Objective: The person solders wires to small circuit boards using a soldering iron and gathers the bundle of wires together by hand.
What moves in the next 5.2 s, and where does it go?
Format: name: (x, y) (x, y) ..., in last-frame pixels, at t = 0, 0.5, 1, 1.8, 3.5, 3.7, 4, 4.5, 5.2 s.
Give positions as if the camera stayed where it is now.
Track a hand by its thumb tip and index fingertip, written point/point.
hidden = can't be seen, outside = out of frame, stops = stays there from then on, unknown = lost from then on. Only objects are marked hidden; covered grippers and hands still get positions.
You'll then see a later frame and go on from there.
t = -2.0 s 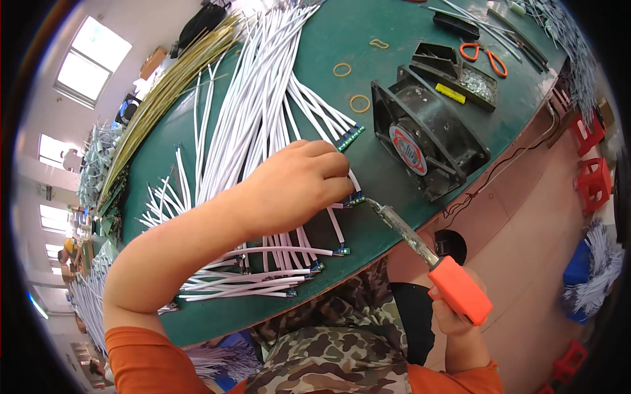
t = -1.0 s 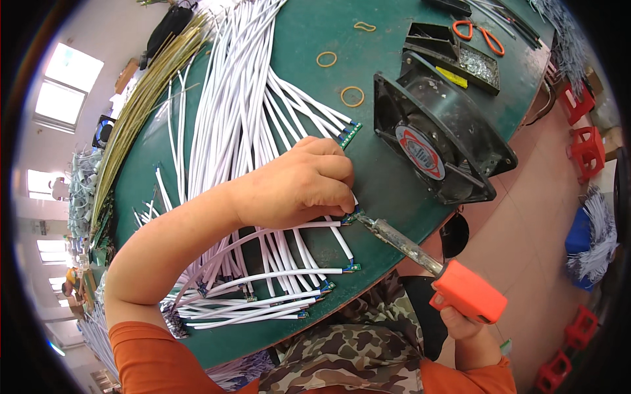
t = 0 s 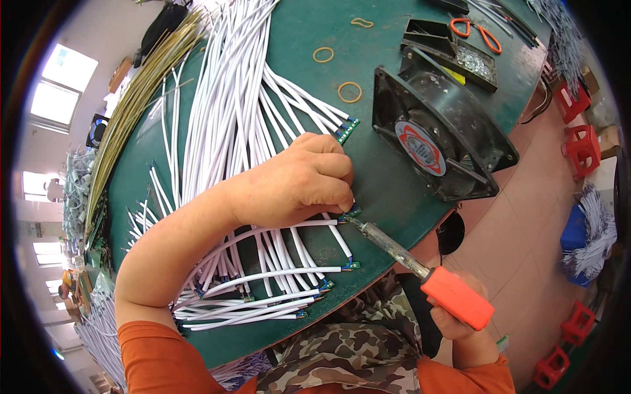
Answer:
right hand: (432, 302)/(434, 295) (435, 303)/(436, 298) (434, 298)/(433, 290) (432, 300)/(433, 295) (427, 307)/(437, 278) (424, 309)/(437, 276) stops

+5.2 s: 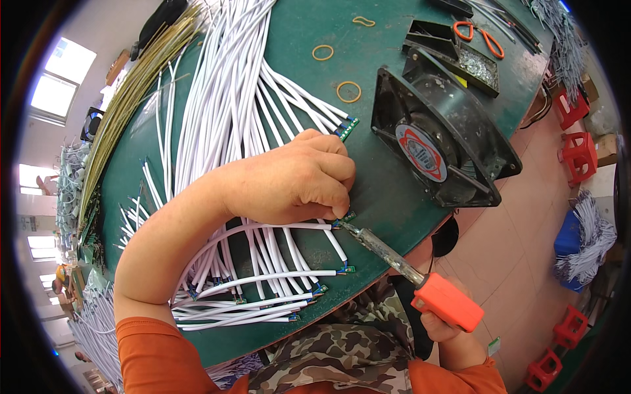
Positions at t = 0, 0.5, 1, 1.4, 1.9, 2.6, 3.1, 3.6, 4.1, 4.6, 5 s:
orange soldering iron: (426, 286) (427, 286) (439, 285) (436, 288) (430, 284) (420, 281) (419, 281) (417, 281) stops
short white wire: (254, 226) (255, 225) (252, 226) (248, 230) (236, 220) (217, 205) (220, 204) (224, 203) stops
left hand: (330, 220)/(332, 218) (331, 221)/(334, 218) (329, 220)/(332, 218) (325, 219)/(336, 216) (308, 236)/(328, 220) (301, 233)/(330, 224) (305, 234)/(327, 222) (304, 235)/(325, 220) (305, 232)/(326, 222) (302, 242)/(324, 221) (301, 235)/(325, 222)
right hand: (414, 311)/(431, 282) (421, 310)/(421, 301) (427, 311)/(439, 286) (425, 309)/(438, 284) (425, 308)/(426, 301) (412, 312)/(420, 288) (416, 308)/(418, 303) (414, 310)/(414, 304) stops

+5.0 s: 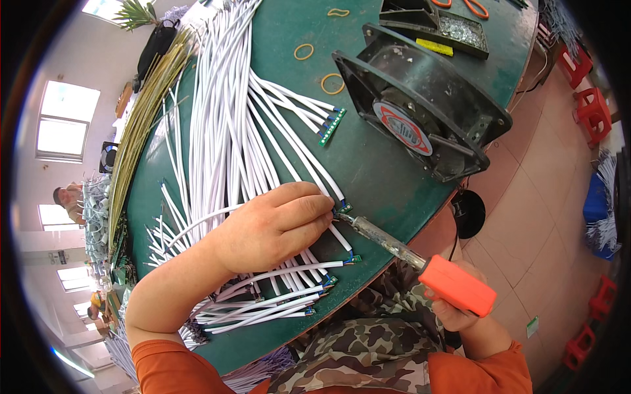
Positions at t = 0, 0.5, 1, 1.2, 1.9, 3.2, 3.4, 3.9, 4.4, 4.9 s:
orange soldering iron: (431, 269) (430, 270) (430, 270) (430, 271) (435, 270) (442, 267) (445, 268) (458, 269) (462, 268) (457, 263)
short white wire: (233, 208) (234, 207) (235, 207) (235, 207) (234, 206) (202, 217) hidden hidden hidden hidden
left hand: (309, 231)/(328, 215) (307, 232)/(325, 216) (308, 236)/(324, 219) (308, 236)/(322, 219) (307, 240)/(323, 220) (305, 216)/(324, 203) (314, 214)/(328, 202) (327, 202)/(339, 189) (337, 201)/(351, 190) (332, 199)/(353, 194)
right hand: (430, 298)/(432, 291) (428, 298)/(431, 291) (428, 300)/(431, 292) (427, 297)/(430, 291) (434, 297)/(435, 292) (434, 301)/(439, 282) (436, 303)/(444, 276) (445, 303)/(458, 273) (448, 303)/(458, 276) (446, 301)/(451, 280)

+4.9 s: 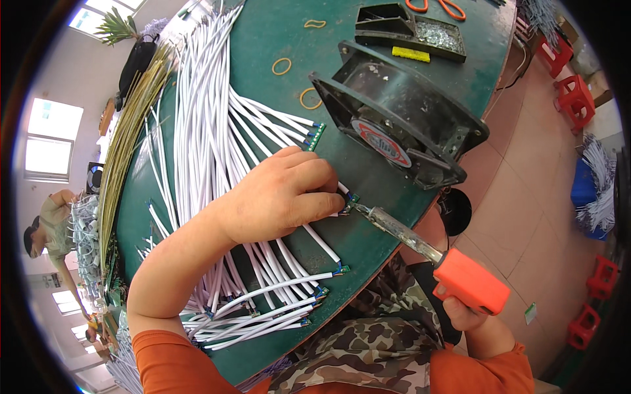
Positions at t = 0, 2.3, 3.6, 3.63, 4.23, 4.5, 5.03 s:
orange soldering iron: (446, 263) (437, 264) (439, 261) (437, 260) (432, 261) stops
left hand: (318, 212)/(338, 206) (317, 216)/(338, 206) (316, 228)/(333, 214) (315, 228)/(333, 214) stops
right hand: (438, 300)/(440, 279) (427, 303)/(436, 270) (435, 298)/(437, 276) (435, 297)/(438, 275) (430, 293)/(435, 271) (430, 294)/(436, 267) (429, 294)/(431, 272)

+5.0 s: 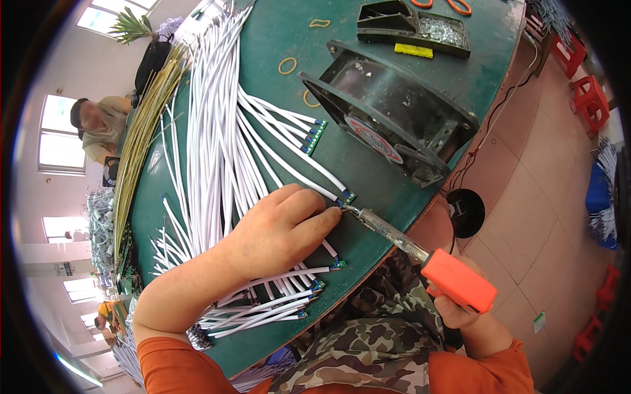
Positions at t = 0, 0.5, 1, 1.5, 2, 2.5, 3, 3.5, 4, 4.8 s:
right hand: (430, 295)/(433, 273) (427, 299)/(437, 270) (435, 303)/(443, 271) (436, 304)/(446, 271) (433, 300)/(435, 277) (430, 300)/(432, 278) (430, 301)/(432, 277) (427, 302)/(431, 276) (427, 303)/(433, 276) (435, 306)/(437, 280)

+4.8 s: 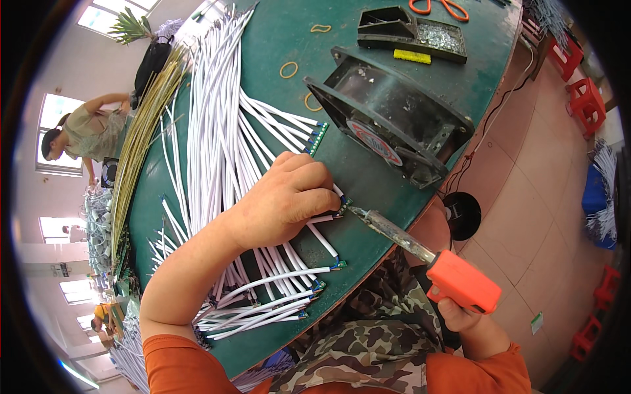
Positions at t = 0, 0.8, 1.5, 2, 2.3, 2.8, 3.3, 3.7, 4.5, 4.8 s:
orange soldering iron: (440, 263) (457, 270) (481, 276) (473, 289) (467, 295) (467, 285) (480, 303) (477, 284) (458, 251) (449, 250)
short white wire: (319, 219) (273, 184) (273, 184) (273, 184) (273, 184) (273, 184) (273, 184) hidden hidden hidden
short white wire: hidden hidden hidden (184, 346) (181, 347) (154, 367) (207, 325) (322, 225) (214, 255) (220, 249)
left hand: (318, 212)/(333, 207) (306, 209)/(310, 203) (191, 346)/(185, 342) (211, 342)/(206, 343) (205, 343)/(202, 339) (162, 325)/(155, 325) (218, 283)/(238, 283) (309, 239)/(323, 217) (318, 215)/(334, 205) (317, 229)/(338, 209)
right hand: (433, 305)/(435, 280) (446, 307)/(446, 298) (475, 316)/(475, 284) (466, 328)/(468, 294) (462, 335)/(463, 302) (466, 319)/(466, 296) (465, 339)/(466, 323) (467, 319)/(466, 309) (450, 291)/(451, 279) (442, 291)/(449, 260)

